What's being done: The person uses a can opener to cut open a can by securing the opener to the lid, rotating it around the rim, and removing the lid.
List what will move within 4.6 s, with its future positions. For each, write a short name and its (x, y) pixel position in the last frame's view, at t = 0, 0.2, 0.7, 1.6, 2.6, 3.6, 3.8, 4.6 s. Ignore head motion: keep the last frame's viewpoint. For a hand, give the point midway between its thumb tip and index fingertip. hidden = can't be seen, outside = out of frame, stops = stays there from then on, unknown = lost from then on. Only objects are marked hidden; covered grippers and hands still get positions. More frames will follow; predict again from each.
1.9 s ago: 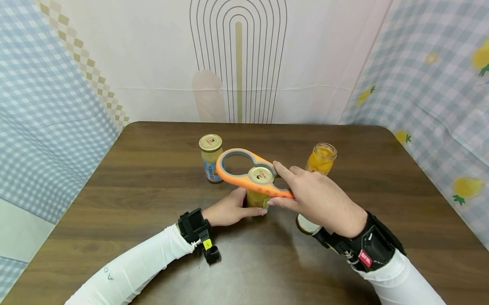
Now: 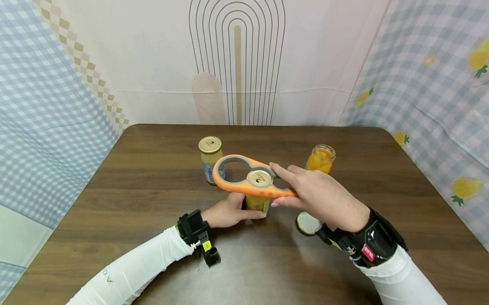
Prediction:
right hand: (271, 185) (272, 185) (272, 186) (275, 186) (275, 183) (278, 180) (279, 179) (282, 177)

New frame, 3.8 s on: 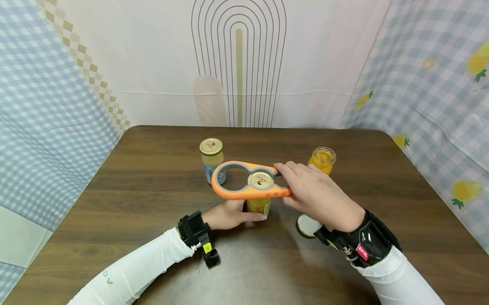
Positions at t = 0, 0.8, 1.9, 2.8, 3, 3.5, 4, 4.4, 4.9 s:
orange and grey jar opener: (249, 182) (249, 182) (248, 184) (248, 187) (248, 187) (249, 188) (249, 189) stops

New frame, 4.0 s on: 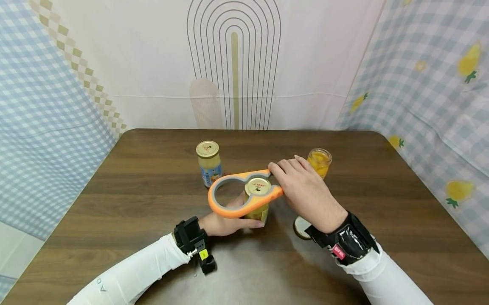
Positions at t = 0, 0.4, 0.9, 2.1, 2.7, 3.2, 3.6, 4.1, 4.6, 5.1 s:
orange and grey jar opener: (246, 191) (246, 193) (247, 194) (250, 201) (251, 203) (253, 203) (254, 202) (255, 203) (257, 203) (259, 205)
left hand: (267, 203) (268, 202) (270, 204) (268, 214) (268, 217) stops
right hand: (277, 176) (278, 175) (278, 174) (274, 170) (271, 167) (268, 165) (267, 165) (265, 164) stops

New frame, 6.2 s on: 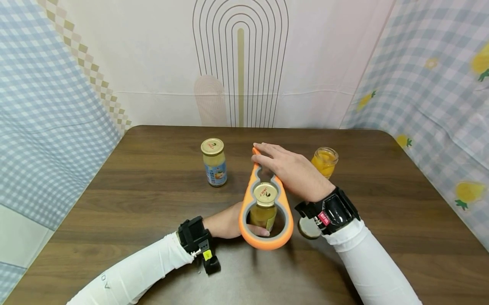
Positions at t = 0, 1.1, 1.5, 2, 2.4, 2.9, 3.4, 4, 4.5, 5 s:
orange and grey jar opener: (265, 204) (265, 204) (266, 203) (264, 204) (259, 206) (249, 197) (245, 188) (241, 161) (241, 153) (245, 150)
gold jar lid with white underside: (265, 193) (266, 193) (266, 192) (264, 192) (261, 193) (257, 188) (253, 184) (247, 170) (251, 158) (255, 155)
right hand: (261, 164) (261, 166) (258, 166) (258, 167) (258, 169) (260, 173) (264, 176) (270, 172) (272, 166) (278, 163)

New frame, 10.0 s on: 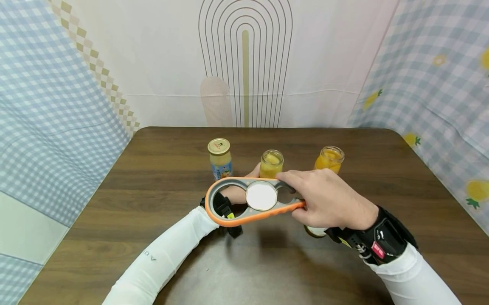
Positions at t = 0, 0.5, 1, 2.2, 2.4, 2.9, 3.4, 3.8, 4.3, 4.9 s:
orange and grey jar opener: (251, 199) (250, 202) (252, 206) (267, 210) (266, 212) (264, 216) (262, 221) stops
gold jar lid with white underside: (261, 196) (260, 199) (262, 203) (277, 207) (275, 208) (273, 212) (270, 218) stops
right hand: (288, 192) (286, 195) (286, 200) (300, 205) (299, 207) (297, 210) (292, 214) stops

